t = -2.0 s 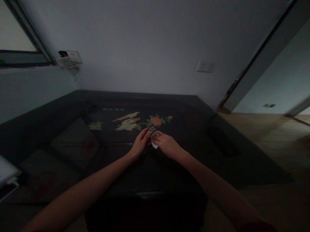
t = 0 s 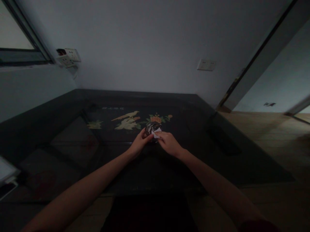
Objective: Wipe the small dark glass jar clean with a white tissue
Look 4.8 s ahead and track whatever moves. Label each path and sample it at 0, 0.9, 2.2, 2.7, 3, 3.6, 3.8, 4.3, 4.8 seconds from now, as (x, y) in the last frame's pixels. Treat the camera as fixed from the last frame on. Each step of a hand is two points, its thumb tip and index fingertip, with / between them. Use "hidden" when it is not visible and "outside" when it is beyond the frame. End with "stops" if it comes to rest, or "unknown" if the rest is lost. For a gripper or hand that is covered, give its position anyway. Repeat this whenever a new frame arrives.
left hand: (154, 135)/(153, 129) (148, 129)/(150, 130) (151, 131)/(152, 131) stops
right hand: (158, 139)/(150, 136) (154, 141)/(148, 136) (156, 144)/(151, 141) (153, 140)/(150, 142) (158, 145)/(153, 140) (154, 143)/(149, 142) (154, 137)/(149, 138) (157, 144)/(151, 139) (157, 143)/(148, 140)

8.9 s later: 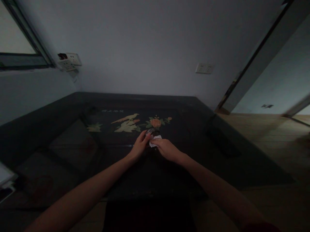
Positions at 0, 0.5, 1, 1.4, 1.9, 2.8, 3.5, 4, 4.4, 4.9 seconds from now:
right hand: (157, 145)/(148, 145) (156, 146)/(148, 145) (154, 146)/(146, 142) (155, 146)/(147, 144) (156, 146)/(148, 143) (156, 145)/(149, 142) (153, 150)/(147, 142) (155, 145)/(152, 137) (152, 151)/(147, 141) (154, 146)/(151, 139)

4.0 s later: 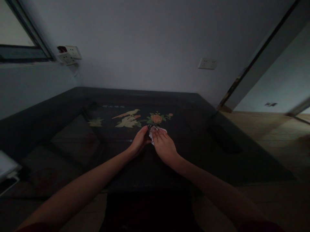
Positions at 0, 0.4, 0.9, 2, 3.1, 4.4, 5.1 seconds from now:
right hand: (155, 140)/(152, 132) (152, 146)/(148, 136) (154, 141)/(152, 134) (154, 142)/(152, 139) (153, 141)/(149, 135) stops

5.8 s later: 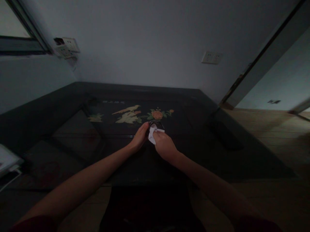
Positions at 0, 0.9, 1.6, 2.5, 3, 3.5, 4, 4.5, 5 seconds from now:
right hand: (156, 138)/(152, 137) (157, 137)/(151, 134) (157, 138)/(152, 136) (155, 138)/(151, 133) (156, 140)/(152, 136) (156, 137)/(153, 129) (156, 138)/(150, 133) (156, 139)/(152, 136) (156, 136)/(153, 129)

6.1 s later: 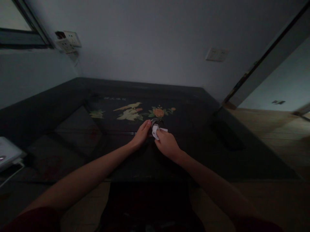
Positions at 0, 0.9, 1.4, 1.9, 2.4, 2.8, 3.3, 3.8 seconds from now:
small dark glass jar: (157, 126) (156, 125) (156, 125) (155, 125) (149, 121) (151, 122) (153, 125) (145, 120)
white tissue: (157, 131) (156, 130) (156, 130) (158, 129) (173, 110) (166, 121) (165, 128) (162, 128)
left hand: (152, 122)/(155, 123) (151, 120)/(154, 122) (151, 120)/(153, 122) (149, 120)/(153, 121) (142, 115)/(151, 116) (142, 112)/(152, 114) (146, 117)/(155, 119) (139, 114)/(147, 114)
right hand: (157, 137)/(154, 136) (156, 137)/(152, 128) (155, 138)/(152, 130) (158, 134)/(153, 133) (172, 110)/(171, 106) (162, 121)/(161, 117) (158, 123)/(159, 120) (162, 125)/(165, 118)

